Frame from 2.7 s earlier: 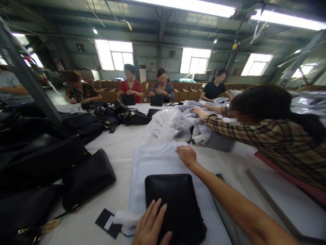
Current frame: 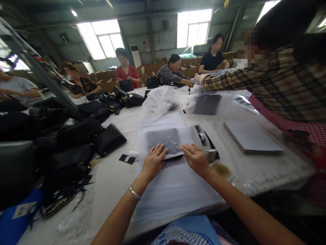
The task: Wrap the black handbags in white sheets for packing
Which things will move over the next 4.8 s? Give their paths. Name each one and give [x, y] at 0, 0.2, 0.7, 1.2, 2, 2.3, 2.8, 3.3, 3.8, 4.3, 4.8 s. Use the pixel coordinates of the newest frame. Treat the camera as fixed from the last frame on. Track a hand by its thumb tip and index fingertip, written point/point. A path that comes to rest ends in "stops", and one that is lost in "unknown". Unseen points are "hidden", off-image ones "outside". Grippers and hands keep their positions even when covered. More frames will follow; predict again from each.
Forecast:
black handbag: [165, 143] [165, 143] [166, 146] [165, 152] [170, 160] stops
white wrapping sheet: [167, 141] [168, 142] [171, 139] [170, 140] [172, 156] [171, 160] [172, 158] [171, 159] [171, 159] [170, 159] [172, 153]
black handbag: [13, 174] [13, 174] [13, 174] [13, 174] [13, 174] [13, 174] [97, 173] [88, 179] [68, 198] [77, 189] [77, 189]
left hand: [163, 160]/[168, 149] [164, 156]/[168, 150] [164, 145]/[166, 147] [163, 146]/[166, 142] [170, 175]/[174, 167] [148, 172]/[149, 161] [123, 166]/[125, 153] [122, 162]/[118, 150] [111, 172]/[110, 157] [169, 167]/[168, 154] [165, 156]/[164, 142]
right hand: [185, 154]/[178, 150] [185, 164]/[183, 161] [177, 157]/[166, 149] [174, 158]/[166, 153] [185, 183]/[179, 178] [170, 171]/[166, 158] [171, 171]/[166, 160] [172, 172]/[167, 160] [173, 173]/[168, 161] [178, 176]/[173, 165] [184, 177]/[177, 171]

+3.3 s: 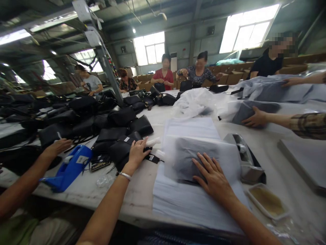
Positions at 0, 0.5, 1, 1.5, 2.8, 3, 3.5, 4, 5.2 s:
white wrapping sheet: [198, 160] [198, 160] [197, 160] [200, 154] [193, 141] [191, 141] [194, 142] [195, 140] [196, 138]
black handbag: [124, 152] [109, 160] [119, 154] stops
left hand: [148, 149]/[148, 138] [139, 154]/[140, 142] [195, 168]/[196, 154] [192, 155]/[193, 141] [191, 153]/[195, 143] [191, 153]/[195, 142] [185, 155]/[191, 143] [188, 155]/[188, 143] [192, 153]/[192, 138]
right hand: [196, 174]/[193, 160] [198, 176]/[194, 162] [204, 180]/[201, 166] [211, 185]/[204, 175] [206, 161]/[200, 155] [205, 163]/[202, 150] [209, 165]/[214, 146] [203, 166]/[198, 158] [200, 182]/[198, 166]

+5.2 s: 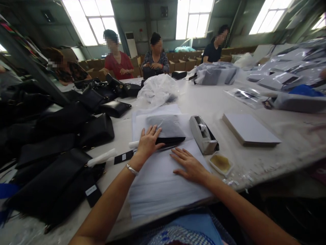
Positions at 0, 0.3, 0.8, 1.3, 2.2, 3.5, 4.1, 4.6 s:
white wrapping sheet: [165, 127] [165, 129] [167, 134] [167, 128] [163, 130] [166, 134] [169, 138] [167, 137]
left hand: [164, 143]/[161, 129] [164, 144]/[162, 129] [166, 152]/[165, 136] [165, 149]/[164, 136] [141, 123]/[135, 116] [165, 146]/[165, 135] [161, 153]/[165, 148] [156, 148]/[160, 145]
right hand: [175, 169]/[170, 155] [175, 169]/[170, 161] [181, 180]/[174, 174] [182, 183]/[175, 176] [170, 154]/[163, 141] [181, 169]/[180, 172] [174, 154]/[175, 143] [177, 139]/[173, 138]

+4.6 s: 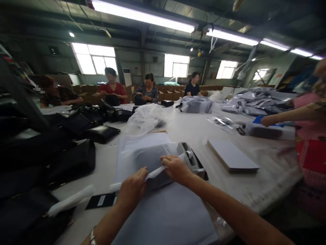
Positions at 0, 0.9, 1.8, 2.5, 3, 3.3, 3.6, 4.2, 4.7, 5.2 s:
left hand: [142, 181]/[148, 176] [145, 186]/[143, 163] [118, 179]/[125, 174] [151, 179]/[155, 163] unknown
right hand: [165, 169]/[162, 167] [163, 157]/[162, 156] [164, 158]/[163, 157] [164, 158]/[162, 157] [163, 158]/[162, 156] [163, 157]/[163, 156] [163, 156]/[163, 156] [164, 154]/[163, 154] [161, 153]/[163, 153] [167, 150]/[166, 149]

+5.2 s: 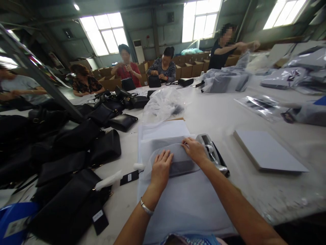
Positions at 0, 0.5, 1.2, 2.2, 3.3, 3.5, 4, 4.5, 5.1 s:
white wrapping sheet: [173, 157] [172, 155] [172, 155] [173, 158] [172, 155] [172, 155] [173, 156] [171, 158] [169, 164]
piece of clear tape: hidden hidden [224, 178] [171, 145] hidden hidden hidden hidden hidden
piece of clear tape: hidden hidden hidden hidden [222, 162] [225, 179] [235, 173] [177, 152] [154, 144]
left hand: [170, 162]/[174, 155] [169, 161]/[173, 152] [169, 161]/[172, 153] [168, 162]/[173, 153] [169, 161]/[173, 153] [169, 162]/[173, 153] [169, 161]/[172, 152] [156, 153]/[158, 142] [155, 154]/[153, 143]
right hand: [184, 144]/[183, 143] [217, 160]/[217, 162] [227, 178]/[223, 178] [176, 145]/[177, 142] [228, 169]/[226, 168] [229, 179]/[226, 179] [241, 175]/[234, 173] [178, 155]/[179, 155] [158, 152]/[159, 141]

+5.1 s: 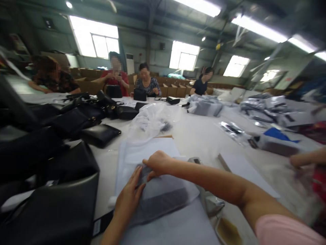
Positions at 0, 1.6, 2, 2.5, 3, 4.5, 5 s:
black handbag: [157, 194] [158, 150] [184, 137] [196, 138] stops
white wrapping sheet: [157, 194] [157, 150] [184, 137] [195, 137] stops
black handbag: [59, 212] [59, 212] [59, 212] [59, 212] [69, 216] [158, 200] [159, 198]
left hand: [143, 182]/[142, 166] [141, 147]/[137, 143] [175, 135]/[172, 128] [165, 171]/[163, 158] [23, 235]/outside [112, 219]/[105, 208] [94, 227]/[84, 220]
right hand: [147, 180]/[148, 164] [171, 146]/[170, 134] [197, 135]/[197, 133] unknown

